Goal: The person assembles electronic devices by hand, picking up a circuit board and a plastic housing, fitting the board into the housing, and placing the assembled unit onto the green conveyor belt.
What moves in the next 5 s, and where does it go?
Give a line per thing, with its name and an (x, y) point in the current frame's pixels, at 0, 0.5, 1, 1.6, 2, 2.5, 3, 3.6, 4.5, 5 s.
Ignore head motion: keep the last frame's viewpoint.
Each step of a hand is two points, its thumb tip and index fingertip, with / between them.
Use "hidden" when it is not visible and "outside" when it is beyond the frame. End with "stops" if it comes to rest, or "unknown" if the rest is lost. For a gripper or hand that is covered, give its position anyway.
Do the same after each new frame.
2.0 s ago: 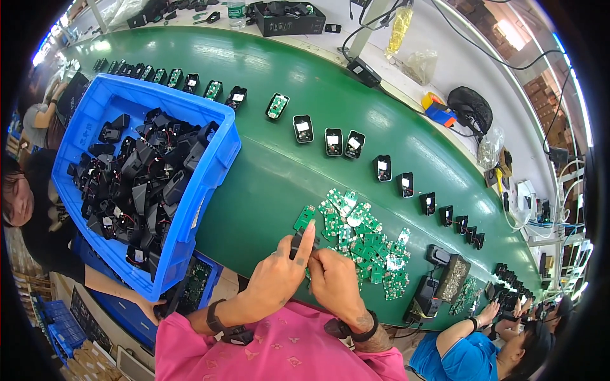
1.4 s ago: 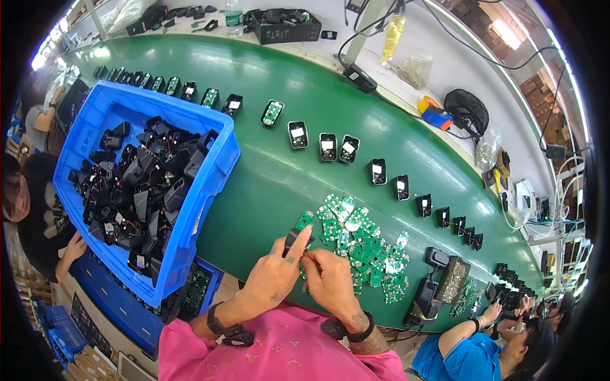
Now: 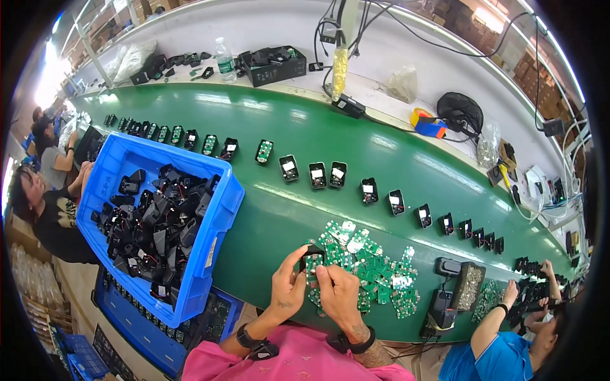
black plastic housing: (313, 262) (312, 266) (312, 263) (327, 242) (321, 238) (329, 224) (312, 204) (292, 230) (289, 231) (295, 236)
green circuit board: (312, 267) (312, 266) (311, 264) (327, 241) (320, 237) hidden hidden (292, 230) (289, 230) (294, 236)
black plastic housing: (289, 169) (289, 169) (289, 169) (289, 169) (289, 169) (289, 169) (272, 214) (262, 214) stops
left hand: (303, 273)/(302, 248) (305, 273)/(302, 255) (306, 266)/(306, 250) (322, 239)/(333, 227) (316, 232)/(322, 232) (289, 187)/(266, 153) (287, 232)/(275, 200) (292, 250)/(302, 228) (288, 241)/(295, 217) (292, 242)/(303, 220)
right hand: (320, 268)/(324, 281) (318, 269)/(320, 258) (317, 262)/(316, 246) (333, 238)/(333, 230) (331, 233)/(326, 236) (341, 224)/(331, 230) (328, 203)/(320, 211) (304, 245)/(308, 213) (299, 247)/(306, 214) (298, 253)/(308, 216)

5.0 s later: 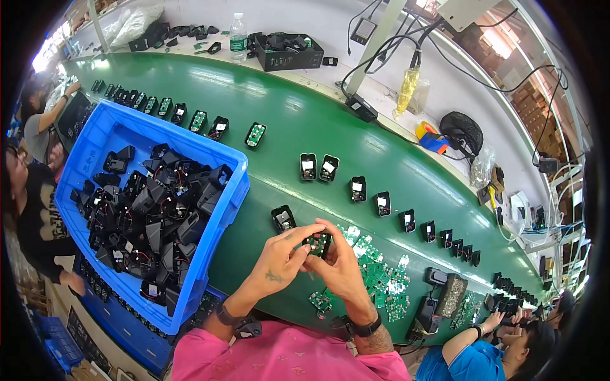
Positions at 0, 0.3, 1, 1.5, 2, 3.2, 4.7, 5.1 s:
black plastic housing: (317, 246) (298, 237) (274, 154) stops
green circuit board: (316, 245) (297, 235) (274, 153) stops
black plastic housing: (283, 219) (283, 219) (282, 223) (272, 270) (309, 276) (332, 285) (351, 301) (335, 289)
green circuit board: (313, 253) (313, 253) (313, 253) (315, 253) (317, 281) (319, 288) (343, 298) (325, 292)
left hand: (306, 247)/(320, 226) (296, 238)/(298, 214) (293, 238)/(274, 206) (275, 271)/(287, 261) (310, 286)/(310, 279) (320, 290)/(323, 271) (329, 310)/(343, 283) (322, 301)/(324, 273)
right hand: (308, 257)/(320, 220) (299, 261)/(311, 215) (283, 173)/(294, 149) (310, 262)/(324, 251) (336, 270)/(327, 284) (325, 289)/(321, 284) (339, 310)/(341, 309) (336, 293)/(337, 293)

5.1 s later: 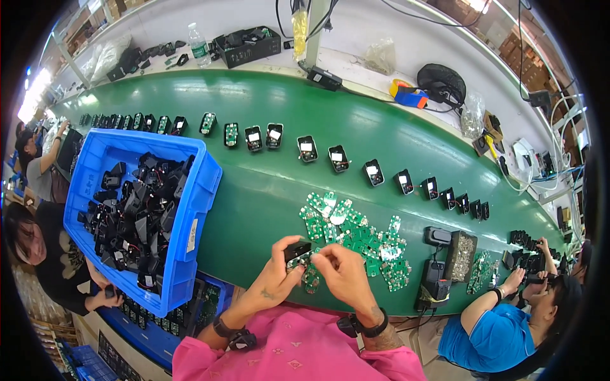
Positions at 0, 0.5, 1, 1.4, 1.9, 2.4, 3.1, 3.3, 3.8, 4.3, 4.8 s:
black plastic housing: (297, 252) (296, 248) (305, 235) (308, 243) (305, 245) (304, 240) (300, 208) (299, 204) (302, 210) (332, 196) (285, 142)
green circuit board: (299, 260) (303, 257) (304, 250) (307, 248) (305, 245) (304, 240) (299, 202) (299, 200) (317, 197) (332, 195) (285, 141)
black plastic housing: (307, 149) (307, 149) (307, 149) (307, 149) (307, 149) (307, 149) (307, 149) (307, 149) (307, 149) (307, 149) (241, 228)
left hand: (301, 272)/(298, 241) (302, 267)/(299, 237) (301, 249)/(304, 224) (296, 254)/(300, 225) (298, 248)/(300, 228) (298, 247)/(298, 229) (294, 197)/(300, 211) (296, 200)/(303, 207) (297, 225)/(304, 210) (297, 165)/(280, 131) (273, 237)/(249, 213)
right hand: (314, 261)/(317, 262) (308, 260)/(309, 263) (308, 260)/(310, 267) (312, 254)/(313, 264) (312, 254)/(315, 254) (308, 242)/(308, 224) (296, 224)/(306, 202) (300, 225)/(310, 191) (313, 228)/(313, 195) (340, 193)/(338, 200) (290, 141)/(298, 146)

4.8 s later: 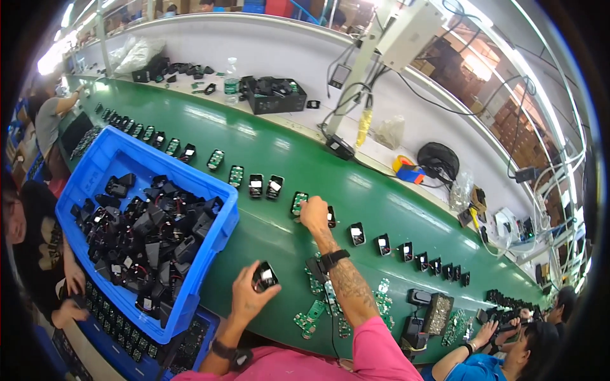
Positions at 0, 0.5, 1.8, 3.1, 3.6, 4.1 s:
black plastic housing: (265, 277) (283, 317) (286, 332) (306, 313) (311, 315) (314, 315)
green circuit board: (316, 310) hidden (315, 312) (309, 315) (314, 317) (321, 321)
left hand: (278, 287)/(259, 262) (286, 330)/(276, 292) (295, 333)/(297, 336) (308, 322)/(312, 304) (313, 324)/(316, 304) (313, 328)/(322, 304)
right hand: (302, 203)/(308, 208) (278, 330)/(282, 317) (328, 317)/(322, 305) (319, 318)/(324, 313) (319, 319)/(318, 319) (322, 330)/(322, 332)

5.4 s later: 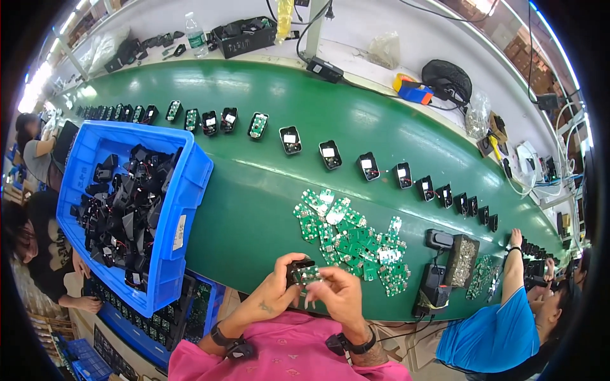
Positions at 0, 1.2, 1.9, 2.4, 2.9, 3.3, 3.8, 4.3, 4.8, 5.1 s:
black plastic housing: (300, 271) (356, 229) (308, 242) (301, 247) (298, 247) (273, 216) (251, 165) (233, 160) (250, 199) (265, 200)
green circuit board: (307, 276) (354, 235) (306, 244) (300, 246) (298, 246) (273, 215) (251, 165) (232, 159) (250, 199) (265, 199)
black plastic housing: (291, 140) (291, 140) (291, 140) (291, 140) (291, 140) (291, 140) (276, 136) (266, 206) hidden hidden
left hand: (297, 290)/(299, 257) (319, 253)/(329, 225) (295, 256)/(304, 231) (298, 254)/(300, 232) (296, 249)/(300, 233) (278, 214)/(281, 199) (251, 165)/(253, 155) (240, 162)/(250, 154) (263, 200)/(274, 170) (271, 202)/(284, 181)
right hand: (309, 282)/(309, 279) (334, 254)/(332, 261) (314, 250)/(317, 260) (309, 250)/(317, 263) (309, 248)/(311, 229) (292, 214)/(294, 198) (285, 146)/(282, 127) (279, 221)/(271, 187) (272, 216)/(268, 213) (277, 214)/(277, 222)

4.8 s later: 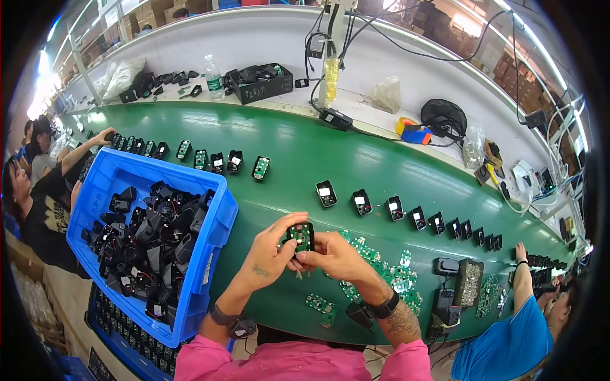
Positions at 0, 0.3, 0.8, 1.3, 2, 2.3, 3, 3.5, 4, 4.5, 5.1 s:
black plastic housing: (299, 238) (307, 240) (313, 233) (287, 176) (286, 171) stops
green circuit board: (299, 238) (307, 239) (312, 230) (287, 175) (286, 171) stops
black plastic housing: hidden hidden hidden (293, 254) (297, 247) (313, 278) (329, 278) (329, 278) (328, 280) (334, 292) (335, 289)
green circuit board: hidden hidden hidden hidden (332, 267) (351, 271) (337, 279) (331, 285) (332, 288) (335, 300) (336, 297)
left hand: (292, 241)/(302, 215) (297, 243)/(308, 225) (302, 231)/(313, 231) (280, 175)/(284, 164) (303, 263)/(288, 231) (322, 288)/(313, 264) (331, 297)/(330, 261) (327, 294)/(328, 266) (323, 296)/(324, 265) (326, 309)/(337, 275) (328, 314)/(334, 281)
right hand: (299, 255)/(295, 253) (302, 253)/(301, 260) (325, 231)/(311, 255) (335, 255)/(341, 242) (331, 271)/(338, 260) (355, 275)/(348, 267) (339, 295)/(350, 267) (342, 291)/(342, 281) (341, 295)/(342, 294) (340, 308)/(343, 308) (336, 308)/(338, 310)

